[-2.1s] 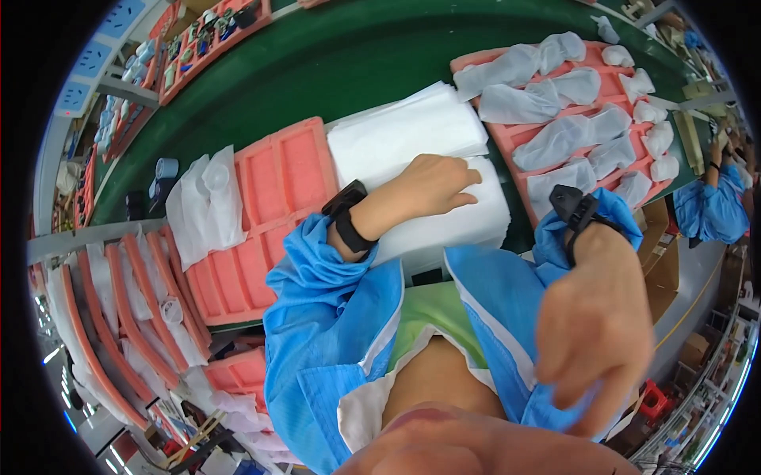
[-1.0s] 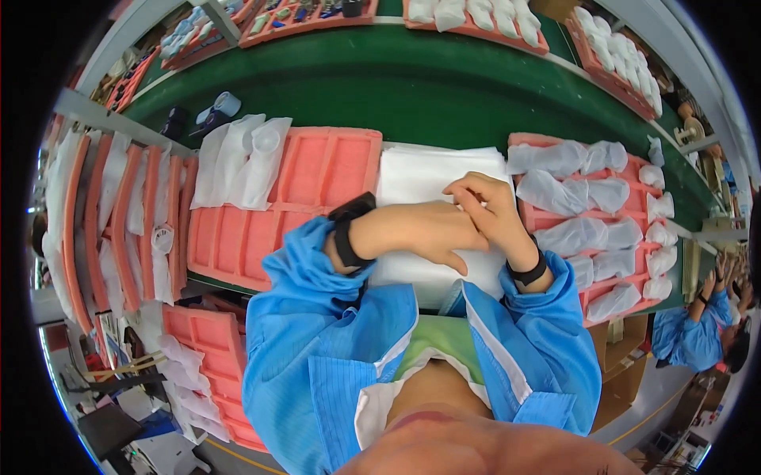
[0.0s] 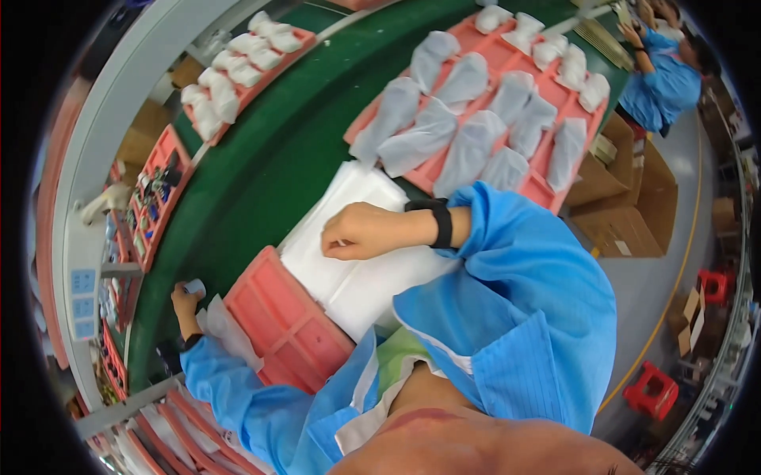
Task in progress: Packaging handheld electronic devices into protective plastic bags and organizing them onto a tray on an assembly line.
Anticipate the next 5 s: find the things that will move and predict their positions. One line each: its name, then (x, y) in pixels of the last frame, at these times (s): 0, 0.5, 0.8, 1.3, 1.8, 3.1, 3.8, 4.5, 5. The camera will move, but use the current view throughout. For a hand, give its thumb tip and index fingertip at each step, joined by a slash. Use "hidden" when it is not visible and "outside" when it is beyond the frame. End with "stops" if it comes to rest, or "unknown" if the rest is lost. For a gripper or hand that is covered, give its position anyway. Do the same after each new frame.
light blue handheld fan: (194, 289) (324, 230) (355, 185) (370, 203) (415, 209) (319, 268) (323, 225) (306, 215) (293, 231)
translucent white plastic bag: (380, 285) (380, 285) (380, 285) (380, 285) (417, 253) (294, 242) (324, 214) (308, 202) (288, 228)
left hand: (197, 296)/(181, 283) (338, 232)/(299, 194) (389, 249)/(374, 239) (423, 249)/(412, 248) (418, 266)/(407, 264) (273, 253)/(275, 240) (361, 244)/(356, 222) (307, 249)/(267, 241) (306, 239)/(289, 244)
right hand: (334, 255)/(333, 253) (331, 234)/(309, 197) (349, 193)/(336, 149) (358, 206)/(340, 158) (402, 184)/(382, 123) (353, 247)/(311, 225) (347, 217)/(317, 174) (360, 218)/(336, 184) (347, 254)/(331, 226)

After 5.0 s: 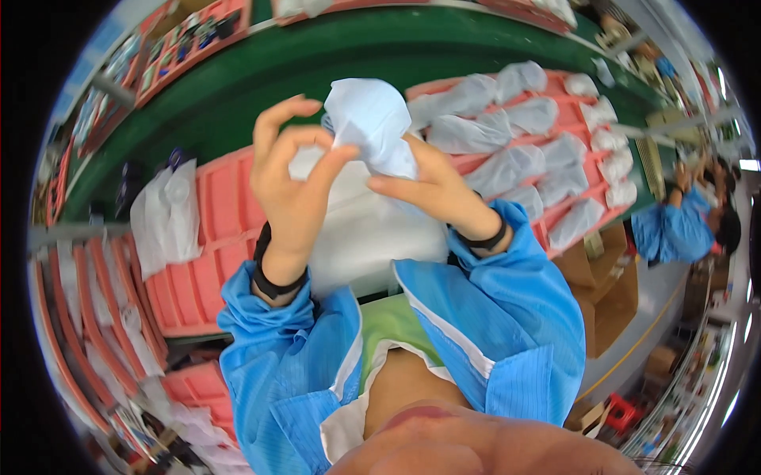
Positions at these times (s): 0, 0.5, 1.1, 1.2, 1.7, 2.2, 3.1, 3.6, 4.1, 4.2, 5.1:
light blue handheld fan: (369, 125) (485, 35) (512, 45) stops
translucent white plastic bag: (369, 119) (484, 32) (512, 45) stops
dark grey and purple handheld fan: (176, 158) (235, 131) (310, 109) (333, 104) (500, 98) (458, 116) (420, 128) (382, 118) (361, 125) (380, 157) (529, 248)
translucent white plastic bag: hidden (354, 171) (354, 171) (354, 171) (395, 146) (388, 148) (401, 133) (373, 116) (363, 125) (376, 156) (528, 249)
left hand: (350, 147)/(331, 140) (211, 126)/(195, 111) (312, 120)/(306, 92) (342, 117)/(330, 87) (401, 144)/(390, 136) (370, 126)/(371, 128) (407, 155)/(412, 112) (375, 146)/(348, 119) (349, 131)/(338, 125) (329, 118)/(321, 120) (420, 165)/(406, 167)
right hand: (373, 187)/(370, 153) (470, 48)/(466, 33) (321, 135)/(306, 83) (335, 130)/(330, 79) (471, 114)/(498, 71) (442, 150)/(446, 94) (391, 161)/(411, 99) (389, 158)/(401, 118) (367, 184)/(362, 151) (395, 201)/(377, 176) (514, 263)/(533, 254)

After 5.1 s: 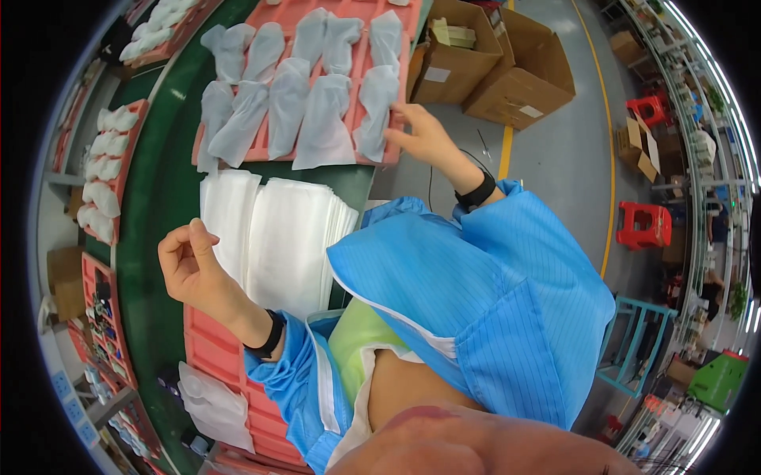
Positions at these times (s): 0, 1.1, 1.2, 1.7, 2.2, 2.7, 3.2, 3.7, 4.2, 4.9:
pink tray with five bagged white fans: hidden (346, 6) (347, 3) outside outside outside (322, 12) (260, 141) (224, 286) (257, 295)
left hand: (196, 219)/(195, 231) (294, 63)/(287, 59) (297, 29)/(294, 35) (305, 2)/(305, 11) (308, 8)/(297, 9) (312, 10)/(297, 7) (298, 42)/(275, 33) (247, 241)/(206, 233) (256, 370)/(239, 365) (276, 378)/(266, 375)
right hand: (388, 132)/(392, 106) (421, 12)/(428, 14) (424, 4)/(418, 6) (415, 3)/outside outside outside (417, 3)/outside (386, 95)/(382, 45) (320, 253)/(294, 206) (344, 159)/(328, 142)

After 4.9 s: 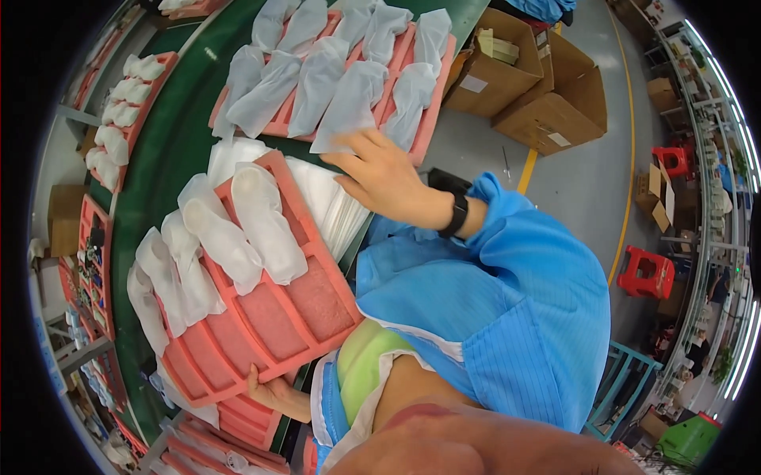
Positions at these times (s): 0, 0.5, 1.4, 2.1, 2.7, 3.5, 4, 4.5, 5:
pink tray with five bagged white fans: (244, 291) (239, 289) (237, 297) (238, 316) (240, 302) (230, 313) (270, 383) (234, 339) (243, 332)
pink tray of bagged dark fans: (335, 69) (336, 58) outside outside (313, 70) stops
left hand: (250, 369)/(241, 364) (251, 368)/(244, 355) (256, 350)/(243, 346) (243, 338)/(231, 337) (249, 381)/(240, 371) (214, 387)/(204, 380) (192, 331)/(173, 321) (187, 261)/(175, 243) (187, 243)/(189, 236)
right hand: (344, 185)/(332, 165) (335, 129)/(316, 118) (400, 14)/outside outside (281, 161)/(292, 158) (267, 159)/(265, 146) (332, 146)/(329, 129) (375, 150)/(385, 130) (389, 147)/(399, 131)

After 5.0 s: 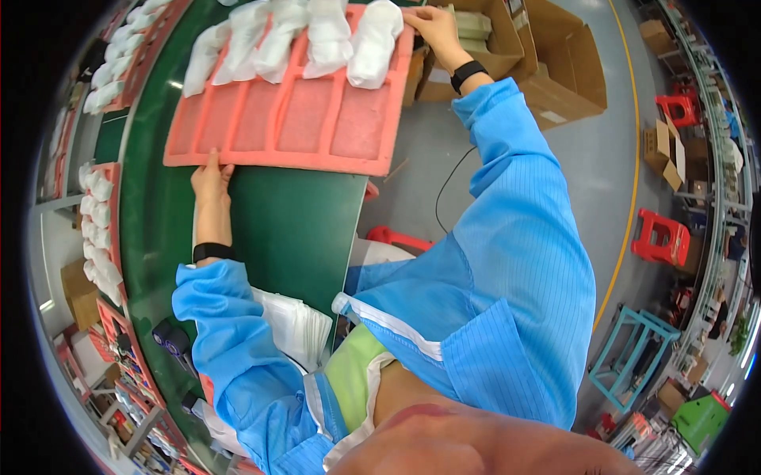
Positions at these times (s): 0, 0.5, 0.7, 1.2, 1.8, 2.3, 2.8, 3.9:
pink tray with five bagged white fans: (285, 89) (354, 56) (354, 56) (311, 66) (284, 90) (282, 91) (270, 100) (270, 100)
empty pink foam tray: (371, 190) (371, 190) (371, 196) (370, 214) (394, 208) (425, 210) (598, 177) (227, 256)
left hand: (213, 149)/(215, 153) (284, 192)/(278, 182) (297, 196)/(293, 184) (283, 174)/(274, 157) (289, 158)/(280, 144) (289, 153)/(279, 135) (185, 222)/(180, 186) (167, 339)/(162, 331)
right hand: (401, 19)/(404, 14) (392, 147)/(396, 144) (346, 199)/(352, 187) (366, 194)/(364, 185) (432, 241)/(434, 240) (467, 258)/(470, 258) (594, 299)/(608, 293) (309, 293)/(312, 287)

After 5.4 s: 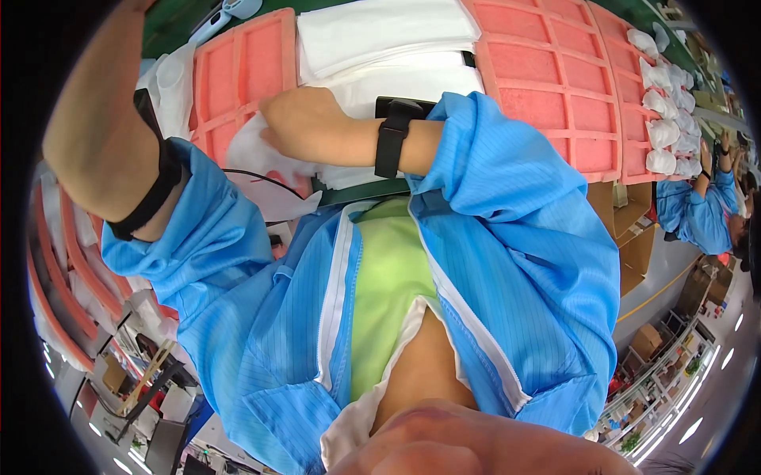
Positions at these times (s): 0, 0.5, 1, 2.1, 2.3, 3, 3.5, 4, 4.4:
crumpled white plastic bags: (268, 172) (297, 118) (365, 30) hidden hidden hidden hidden hidden hidden
translucent white plastic bag: hidden hidden hidden (452, 14) (452, 14) (452, 14) (451, 23) outside outside
right hand: (272, 142)/(281, 125) (288, 233)/(281, 227) (376, 58)/(344, 38) (471, 21)/outside outside outside outside outside outside

